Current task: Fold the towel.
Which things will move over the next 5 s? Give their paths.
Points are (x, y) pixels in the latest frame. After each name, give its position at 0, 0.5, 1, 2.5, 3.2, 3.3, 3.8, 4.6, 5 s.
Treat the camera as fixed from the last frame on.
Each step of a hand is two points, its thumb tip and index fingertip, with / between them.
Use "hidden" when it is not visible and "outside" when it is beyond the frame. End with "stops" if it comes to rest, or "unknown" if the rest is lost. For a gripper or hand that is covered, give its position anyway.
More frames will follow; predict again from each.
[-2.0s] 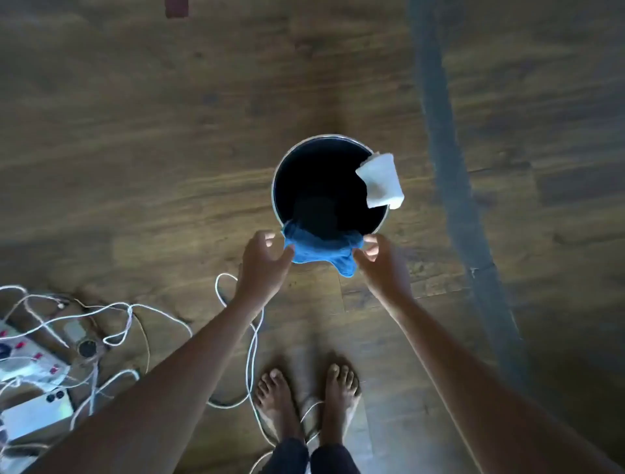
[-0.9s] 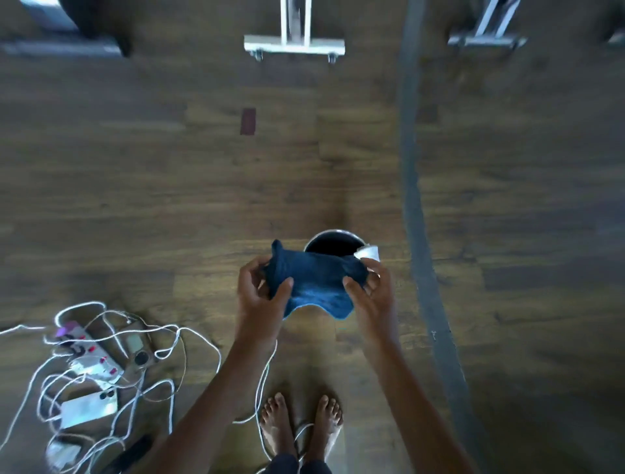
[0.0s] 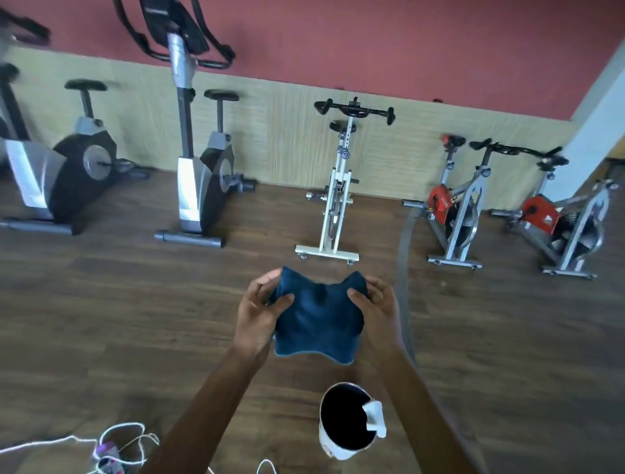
blue towel: (318, 317) (317, 320) (343, 300) (382, 297) (386, 308) (387, 310) (383, 303) (384, 309) (385, 321)
left hand: (298, 298)/(284, 275) (291, 296)/(290, 289) (311, 266)/(303, 263) (367, 260)/(368, 237) (385, 282)/(387, 266) (381, 277)/(387, 263) (386, 287)/(383, 258) (410, 343)/(386, 304) (388, 309)/(379, 303)
right hand: (349, 294)/(358, 283) (353, 293)/(347, 294) (385, 269)/(378, 267) (407, 253)/(385, 237) (399, 270)/(386, 251) (401, 271)/(388, 260) (398, 269)/(393, 257) (398, 264)/(398, 262) (399, 278)/(402, 275)

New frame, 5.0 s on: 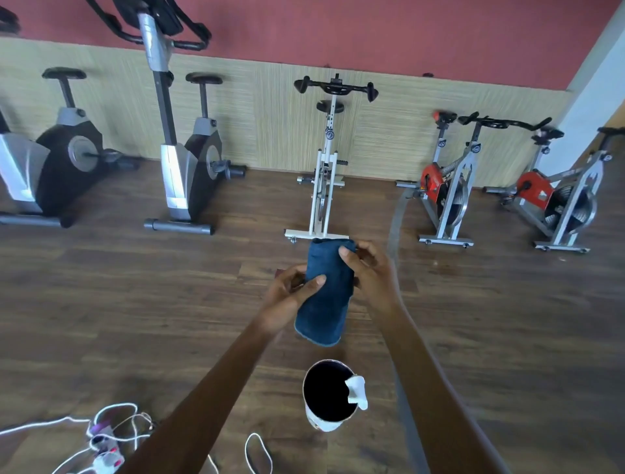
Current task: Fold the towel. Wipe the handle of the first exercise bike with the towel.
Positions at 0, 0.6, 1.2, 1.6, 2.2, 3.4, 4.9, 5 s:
blue towel: (326, 292) (294, 312) (235, 230) (256, 193) (271, 148) (275, 83) (295, 91) (296, 90)
left hand: (326, 280)/(323, 276) (297, 292)/(288, 283) (238, 214)/(233, 212) (260, 182)/(254, 177) (274, 139)/(268, 138) (277, 77)/(279, 77) (298, 80)/(298, 87) (298, 80)/(298, 87)
right hand: (340, 249)/(342, 247) (326, 280)/(328, 276) (290, 230)/(300, 224) (302, 194)/(312, 194) (301, 147)/(305, 151) (281, 93)/(286, 89) (302, 83)/(307, 86) (303, 82)/(308, 84)

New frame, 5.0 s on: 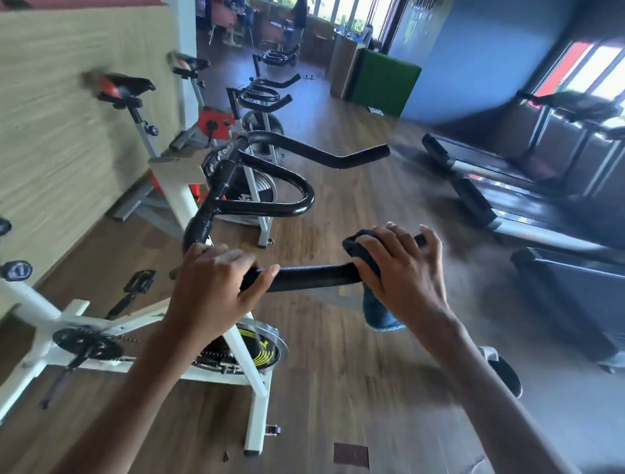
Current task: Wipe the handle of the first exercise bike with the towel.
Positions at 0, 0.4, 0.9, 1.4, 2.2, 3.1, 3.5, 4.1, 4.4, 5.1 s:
blue towel: (373, 288) (354, 291) (280, 297) (252, 306) (227, 290) (226, 282) (223, 272) (218, 268) (204, 248) (209, 244)
left hand: (271, 263)/(247, 279) (269, 264)/(244, 281) (209, 257)/(214, 254) (206, 263)/(215, 258) (228, 279)/(229, 256) (235, 262)/(232, 250) (238, 218)/(241, 211) (241, 262)/(218, 223) (226, 216)/(219, 182) (231, 223)/(219, 180)
right hand: (360, 254)/(366, 243) (344, 258)/(347, 252) (299, 253)/(294, 261) (267, 256)/(266, 264) (352, 255)/(352, 273) stops

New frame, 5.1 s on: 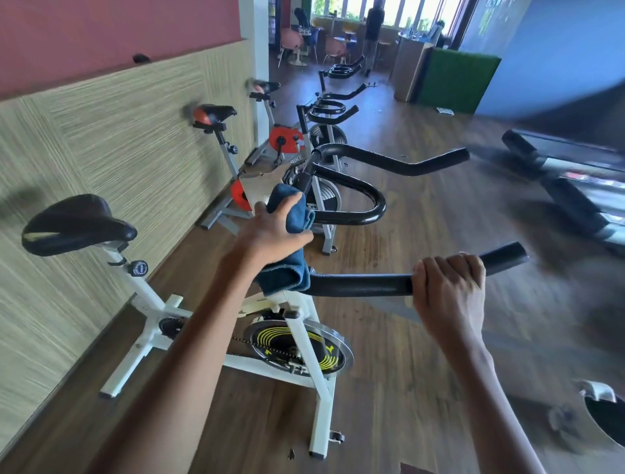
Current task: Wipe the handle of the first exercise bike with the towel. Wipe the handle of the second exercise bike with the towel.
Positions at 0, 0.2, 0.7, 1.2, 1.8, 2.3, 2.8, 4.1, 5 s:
blue towel: (290, 249) (295, 262) (291, 265) (325, 275) (508, 396) (564, 417) (532, 282) (410, 180) (442, 146)
left hand: (310, 230)/(299, 191) (318, 259)/(294, 209) (308, 237)/(298, 203) (337, 268)/(331, 250) (521, 382)/(507, 348) (575, 399)/(553, 375) (539, 272)/(524, 261) (404, 175)/(399, 171) (434, 146)/(443, 132)
right hand: (432, 259)/(429, 279) (432, 260)/(429, 280) (434, 262)/(430, 281) (430, 261)/(426, 277) (564, 390)/(544, 383) outside/(612, 416) (575, 295)/(567, 291) (414, 148)/(405, 150) (392, 146)/(376, 160)

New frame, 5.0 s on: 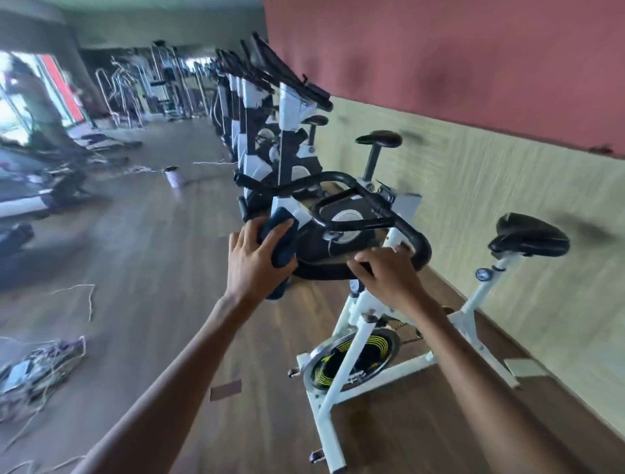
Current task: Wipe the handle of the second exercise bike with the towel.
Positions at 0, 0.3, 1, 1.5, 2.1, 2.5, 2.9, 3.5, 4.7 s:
blue towel: (281, 252) (302, 258) (298, 268) (319, 268) (331, 273) (312, 281) (367, 286) (401, 278) (394, 279)
left hand: (292, 254)/(286, 221) (323, 264)/(311, 241) (316, 257)/(302, 244) (330, 261)/(317, 246) (341, 262)/(326, 253) (275, 238)/(260, 245) (270, 236)/(267, 249) (272, 237)/(270, 253) (309, 249)/(303, 265)
right hand: (349, 259)/(360, 264) (352, 262)/(369, 271) (373, 272)/(387, 266) (375, 272)/(385, 265) (378, 274)/(380, 264) (314, 254)/(321, 241) (359, 265)/(365, 248) (395, 258)/(394, 248) (389, 257)/(391, 249)

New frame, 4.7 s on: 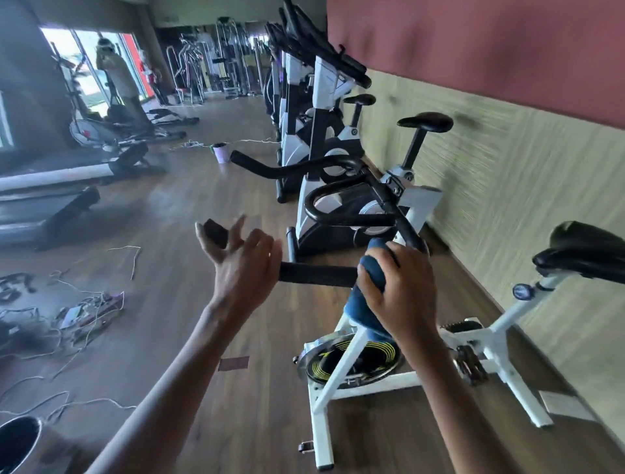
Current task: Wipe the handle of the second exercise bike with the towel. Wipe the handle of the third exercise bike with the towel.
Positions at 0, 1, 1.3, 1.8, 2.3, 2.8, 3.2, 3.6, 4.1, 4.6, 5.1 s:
blue towel: (368, 291) (408, 262) (405, 274) (416, 266) (449, 298) outside hidden hidden hidden hidden hidden
left hand: (272, 243)/(268, 261) (314, 254)/(307, 277) (313, 254)/(308, 276) (315, 256)/(308, 277) (337, 323)/(337, 308) (408, 455)/(404, 452) outside unknown
right hand: (365, 264)/(373, 254) (398, 230)/(395, 214) (405, 254)/(406, 233) (396, 242)/(398, 226) (438, 283)/(451, 259) outside unknown

